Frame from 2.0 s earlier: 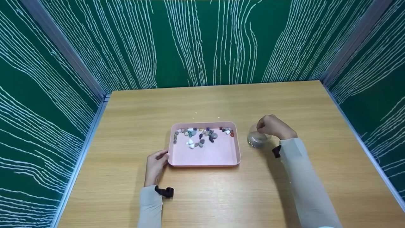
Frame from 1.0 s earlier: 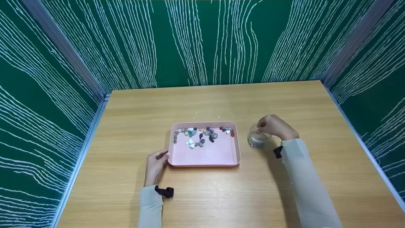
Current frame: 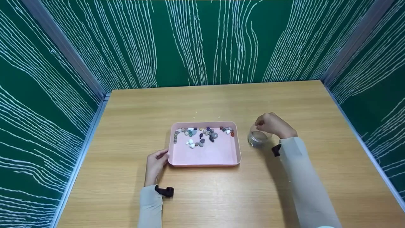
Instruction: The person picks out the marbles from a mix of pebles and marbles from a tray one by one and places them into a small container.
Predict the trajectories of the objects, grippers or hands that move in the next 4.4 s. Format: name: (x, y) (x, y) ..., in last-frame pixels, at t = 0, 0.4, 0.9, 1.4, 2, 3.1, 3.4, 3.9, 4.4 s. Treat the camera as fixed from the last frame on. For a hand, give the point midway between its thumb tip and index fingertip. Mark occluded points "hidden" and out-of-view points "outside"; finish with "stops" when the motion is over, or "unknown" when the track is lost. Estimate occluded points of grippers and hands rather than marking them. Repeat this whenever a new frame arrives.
right hand: (264, 126) (261, 124) (254, 122) (241, 121) (224, 123) (204, 128) (202, 131) (199, 134) (199, 136)

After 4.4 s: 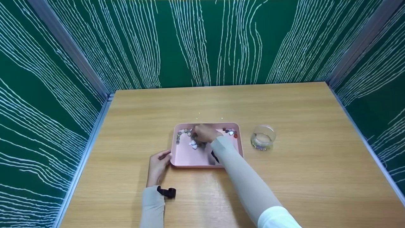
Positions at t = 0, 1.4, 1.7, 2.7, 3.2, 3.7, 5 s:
pale green glass marble: hidden (197, 135) (199, 132) (208, 129) (216, 128) (224, 126) (246, 125)
right hand: (201, 137) (204, 137) (206, 135) (214, 133) (221, 131) (228, 130) (249, 128)

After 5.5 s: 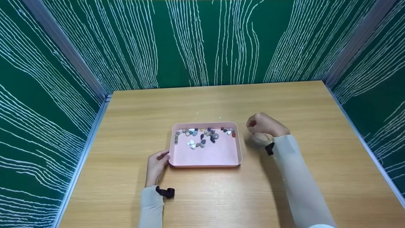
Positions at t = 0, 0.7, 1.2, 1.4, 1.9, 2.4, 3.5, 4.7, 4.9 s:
pale green glass marble: (252, 124) (260, 125) (262, 126) (263, 127) hidden hidden hidden hidden hidden
right hand: (256, 128) (265, 129) (267, 129) (267, 129) (268, 129) (266, 128) (254, 123) (225, 124) (221, 125)

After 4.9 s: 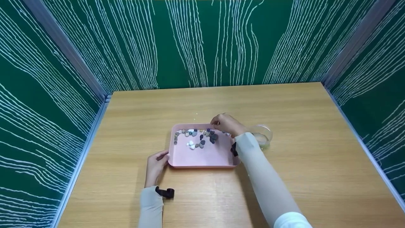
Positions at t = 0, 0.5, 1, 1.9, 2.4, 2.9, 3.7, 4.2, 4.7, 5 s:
dark blue glass marble: (208, 130) (208, 130) hidden hidden hidden hidden (209, 130) (211, 127) (217, 124) (222, 122)

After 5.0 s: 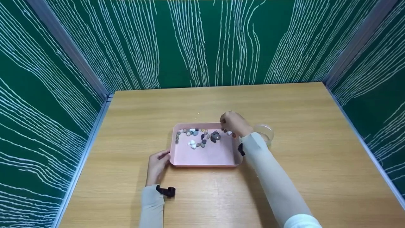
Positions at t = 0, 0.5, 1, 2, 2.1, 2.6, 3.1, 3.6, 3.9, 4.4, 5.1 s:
dark blue glass marble: (223, 122) (234, 120) (246, 121) (261, 125) (262, 125) (262, 126) hidden hidden hidden (257, 145) (257, 145)
right hand: (229, 123) (239, 122) (250, 124) (265, 129) (266, 129) (267, 129) (268, 129) (267, 129) (267, 128) (264, 127) (254, 124)

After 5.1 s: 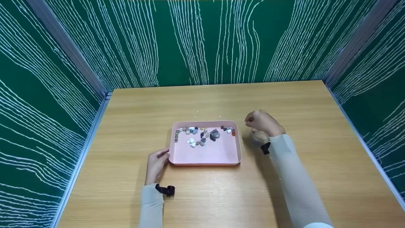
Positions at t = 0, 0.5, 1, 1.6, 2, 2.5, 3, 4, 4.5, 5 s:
right hand: (254, 122) (238, 120) (225, 119) (213, 123) (205, 126) (203, 127) (201, 129) (200, 132) stops

